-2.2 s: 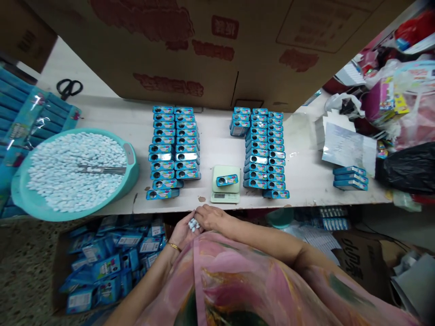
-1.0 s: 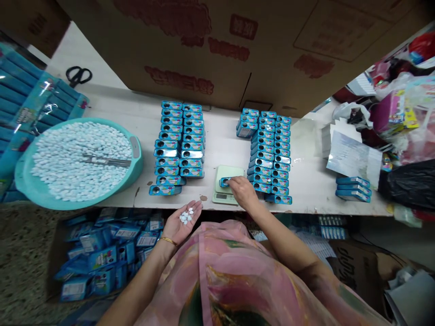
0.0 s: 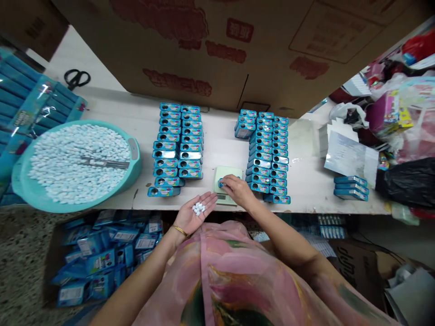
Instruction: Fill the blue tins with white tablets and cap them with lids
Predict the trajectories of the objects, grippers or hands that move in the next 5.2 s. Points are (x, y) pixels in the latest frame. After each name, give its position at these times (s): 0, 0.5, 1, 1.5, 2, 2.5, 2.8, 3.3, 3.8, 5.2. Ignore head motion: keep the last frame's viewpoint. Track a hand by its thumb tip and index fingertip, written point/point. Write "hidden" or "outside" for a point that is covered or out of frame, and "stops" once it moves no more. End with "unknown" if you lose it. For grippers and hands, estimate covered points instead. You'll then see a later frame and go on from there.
blue tin: (222, 183) (222, 183) (222, 183) (222, 183) (222, 183) (222, 183) (222, 183) (224, 186) (191, 183) (191, 183)
handful of white tablets: (198, 208) (193, 226) (197, 221) (192, 219) (193, 222) (193, 220) (193, 223) (173, 229) (173, 219) (195, 215)
left hand: (201, 197)/(210, 192) (197, 210)/(205, 202) (199, 209)/(208, 203) (195, 208)/(204, 201) (197, 209)/(207, 203) (197, 208)/(206, 204) (196, 211)/(202, 209) (177, 218)/(179, 215) (177, 210)/(179, 208) (189, 202)/(195, 205)
right hand: (226, 186)/(221, 183) (198, 230)/(196, 226) (209, 212)/(203, 211) (235, 184)/(229, 182) (198, 228)/(196, 224) (229, 184)/(225, 182) (218, 203)/(214, 192) (228, 190)/(224, 180) (221, 157)/(218, 150) (200, 218)/(194, 214)

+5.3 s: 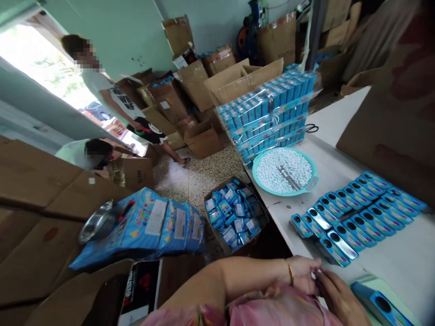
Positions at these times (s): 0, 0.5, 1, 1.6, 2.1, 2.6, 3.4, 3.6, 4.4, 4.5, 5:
handful of white tablets: (313, 275) (311, 273) (297, 261) (301, 263) (314, 272) hidden hidden hidden hidden hidden hidden
handful of white tablets: hidden hidden hidden hidden hidden hidden hidden hidden hidden (273, 173) (303, 212)
left hand: (320, 261)/(326, 272) (315, 264)/(325, 270) (301, 257)/(307, 258) (305, 260)/(312, 261) (318, 265)/(329, 273) (318, 268)/(335, 286) (320, 235)/(327, 237) (288, 194)/(288, 191) (278, 174)/(281, 177) (273, 168)/(275, 170) (304, 204)/(308, 205)
right hand: (322, 290)/(313, 275) (346, 290)/(338, 279) outside (405, 324)/(397, 312) (354, 298)/(348, 287) unknown

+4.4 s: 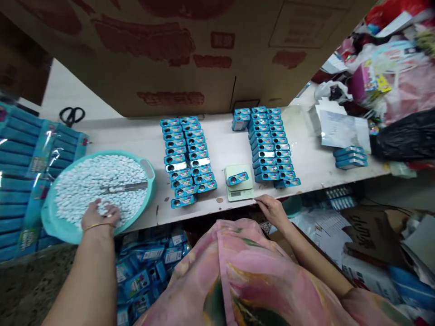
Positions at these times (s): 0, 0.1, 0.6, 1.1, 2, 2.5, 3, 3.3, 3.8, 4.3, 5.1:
handful of white tablets: hidden (97, 211) (164, 204) (215, 214) (223, 202) (223, 209) (220, 219) (222, 216) (227, 200) (225, 205) (223, 216)
left hand: (107, 202)/(112, 203) (87, 208)/(91, 208) (158, 197)/(158, 197) (213, 206)/(217, 198) (219, 194)/(221, 191) (220, 202)/(222, 197) (220, 207)/(227, 201) (221, 205)/(226, 199) (224, 191)/(227, 188) (221, 197)/(225, 192) (222, 205)/(225, 203)
right hand: (260, 202)/(254, 201) (257, 203)/(252, 202) (223, 209)/(217, 206) (219, 218)/(213, 215) (237, 185)/(232, 184) (229, 201)/(223, 199) (223, 215)/(221, 215) (224, 211)/(222, 211) (231, 193)/(226, 191) (234, 193)/(229, 192) unknown

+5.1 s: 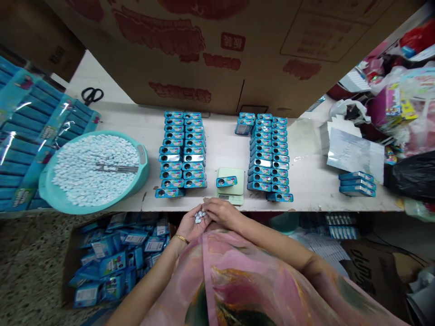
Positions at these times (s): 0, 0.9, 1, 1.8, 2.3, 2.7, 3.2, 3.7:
blue tin: (226, 181) (226, 181) (226, 181) (220, 182) (199, 194) (198, 194) (193, 194) (190, 194)
handful of white tablets: (199, 216) (193, 215) (192, 216) (199, 206) (181, 217) (183, 207) (179, 209) (175, 212)
left hand: (202, 206)/(205, 204) (193, 207)/(198, 201) (192, 207)/(197, 202) (200, 198)/(204, 196) (183, 210)/(185, 205) (185, 200)/(187, 194) (186, 194)/(186, 189) (178, 202)/(179, 201)

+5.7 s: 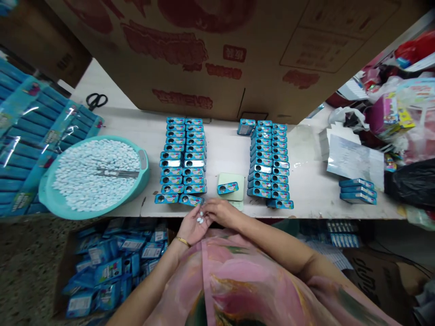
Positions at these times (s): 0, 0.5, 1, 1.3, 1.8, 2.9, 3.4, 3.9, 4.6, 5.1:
handful of white tablets: hidden hidden hidden hidden hidden hidden hidden (118, 200) (189, 220) (200, 211)
left hand: (202, 205)/(206, 204) (201, 201)/(207, 197) (193, 214)/(203, 209) (199, 215)/(203, 209) (221, 189)/(225, 189) (128, 185)/(111, 182) (72, 181)/(81, 179) (110, 191)/(112, 193) (191, 213)/(193, 210) (198, 203)/(200, 200)
right hand: (206, 216)/(200, 216) (226, 189)/(218, 188) unknown

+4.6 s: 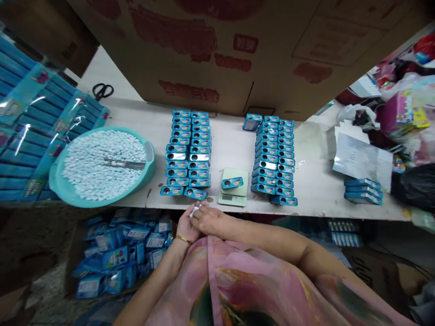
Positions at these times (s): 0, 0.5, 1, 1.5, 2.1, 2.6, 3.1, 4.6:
blue tin: (232, 182) (232, 182) (232, 182) (232, 182) (230, 183) (221, 124) (216, 121) (216, 121)
blue tin: (254, 120) (254, 120) (254, 120) (254, 120) (254, 120) (254, 120) (249, 119) (234, 180)
handful of white tablets: (194, 212) (205, 204) (202, 209) (197, 225) (196, 215) (173, 221) (182, 211) (195, 217)
left hand: (196, 205)/(198, 202) (203, 196)/(205, 193) (201, 200)/(204, 197) (202, 208)/(210, 203) (195, 208)/(198, 205) (171, 214)/(173, 205) (181, 203)/(185, 198) (195, 209)/(199, 202)
right hand: (198, 220)/(195, 220) (216, 195)/(210, 194) (221, 196)/(216, 194) unknown

